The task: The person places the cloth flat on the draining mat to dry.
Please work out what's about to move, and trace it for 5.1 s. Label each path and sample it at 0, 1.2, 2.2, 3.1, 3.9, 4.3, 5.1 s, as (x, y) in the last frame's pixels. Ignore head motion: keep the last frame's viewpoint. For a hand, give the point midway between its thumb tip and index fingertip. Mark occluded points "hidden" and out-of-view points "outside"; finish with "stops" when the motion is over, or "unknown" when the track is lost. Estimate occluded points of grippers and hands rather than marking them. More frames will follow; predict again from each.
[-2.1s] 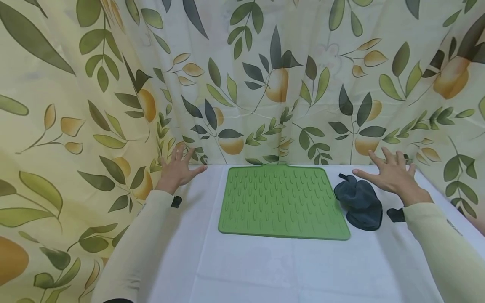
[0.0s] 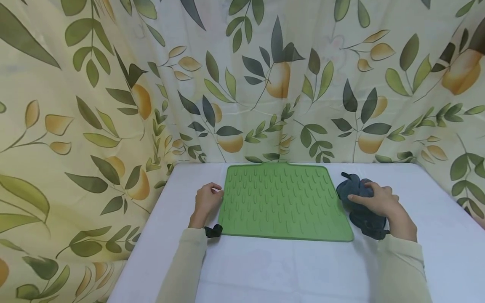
dark grey cloth with yellow underside: (359, 203) (359, 200) (362, 189) (346, 177) (330, 174) (314, 177) (289, 184)
right hand: (367, 188) (375, 196) (381, 182) (363, 171) (344, 168) (328, 171) (303, 178)

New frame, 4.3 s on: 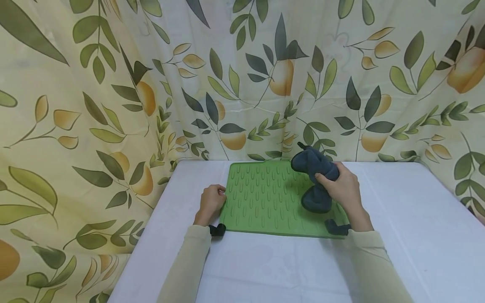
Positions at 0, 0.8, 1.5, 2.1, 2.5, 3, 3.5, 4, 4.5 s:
dark grey cloth with yellow underside: (316, 175) (291, 182) (283, 187) (282, 194) stops
left hand: (233, 193) (233, 193) (233, 192) (233, 192) (238, 189) (261, 193) (268, 193) stops
right hand: (331, 169) (305, 176) (297, 182) (296, 184) (312, 192) (313, 208) stops

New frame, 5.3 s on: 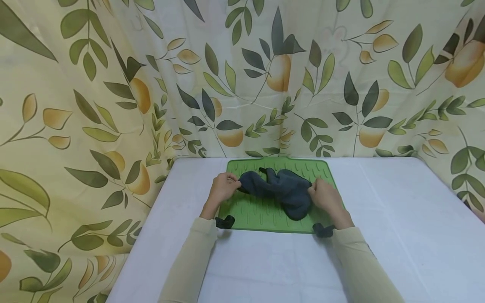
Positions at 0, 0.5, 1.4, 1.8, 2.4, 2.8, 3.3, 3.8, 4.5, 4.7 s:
dark grey cloth with yellow underside: (280, 189) (279, 192) (280, 193) (281, 194) (282, 200) stops
left hand: (248, 182) (248, 192) (250, 192) (243, 189) (243, 203) (245, 203) (251, 194) (253, 192) (246, 190) (245, 191)
right hand: (322, 189) (327, 182) (328, 194) (333, 197) (334, 204) (333, 205) (324, 194) (321, 192) (331, 191) (333, 192)

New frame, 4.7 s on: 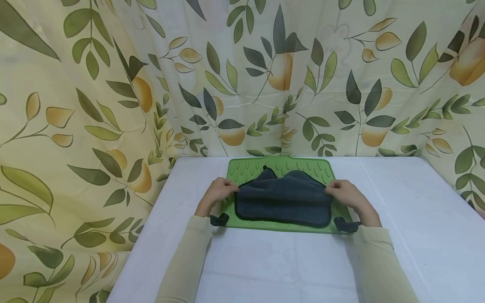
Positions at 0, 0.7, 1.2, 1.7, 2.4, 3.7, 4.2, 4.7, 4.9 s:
left hand: (247, 190) (243, 193) (244, 200) (254, 188) (248, 187) (252, 187) (247, 187) (245, 192) (249, 191)

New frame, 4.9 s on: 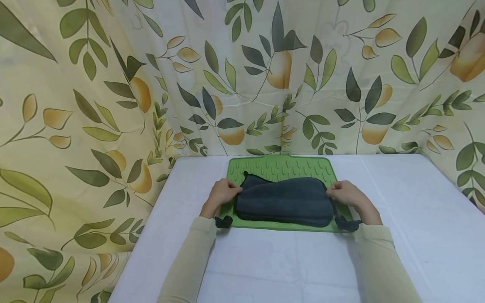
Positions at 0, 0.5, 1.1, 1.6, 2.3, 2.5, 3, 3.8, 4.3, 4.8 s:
dark grey cloth with yellow underside: (284, 200) (284, 200) (284, 196) (284, 198) (284, 196) (284, 192) stops
left hand: (249, 190) (251, 186) (247, 185) (249, 186) (249, 181) (248, 176) (249, 167) (251, 165) (251, 166) (248, 178)
right hand: (336, 194) (330, 181) (333, 185) (333, 187) (333, 180) (333, 174) (330, 164) (327, 163) (327, 166) (334, 173)

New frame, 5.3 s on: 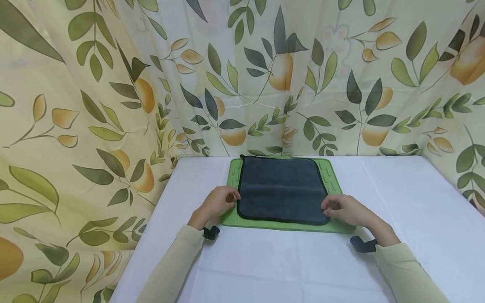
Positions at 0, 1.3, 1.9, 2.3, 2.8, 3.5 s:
left hand: (246, 202) (254, 208) (251, 202) (250, 201) (249, 207) (254, 209)
right hand: (331, 210) (322, 219) (327, 211) (332, 209) (336, 217) (331, 218)

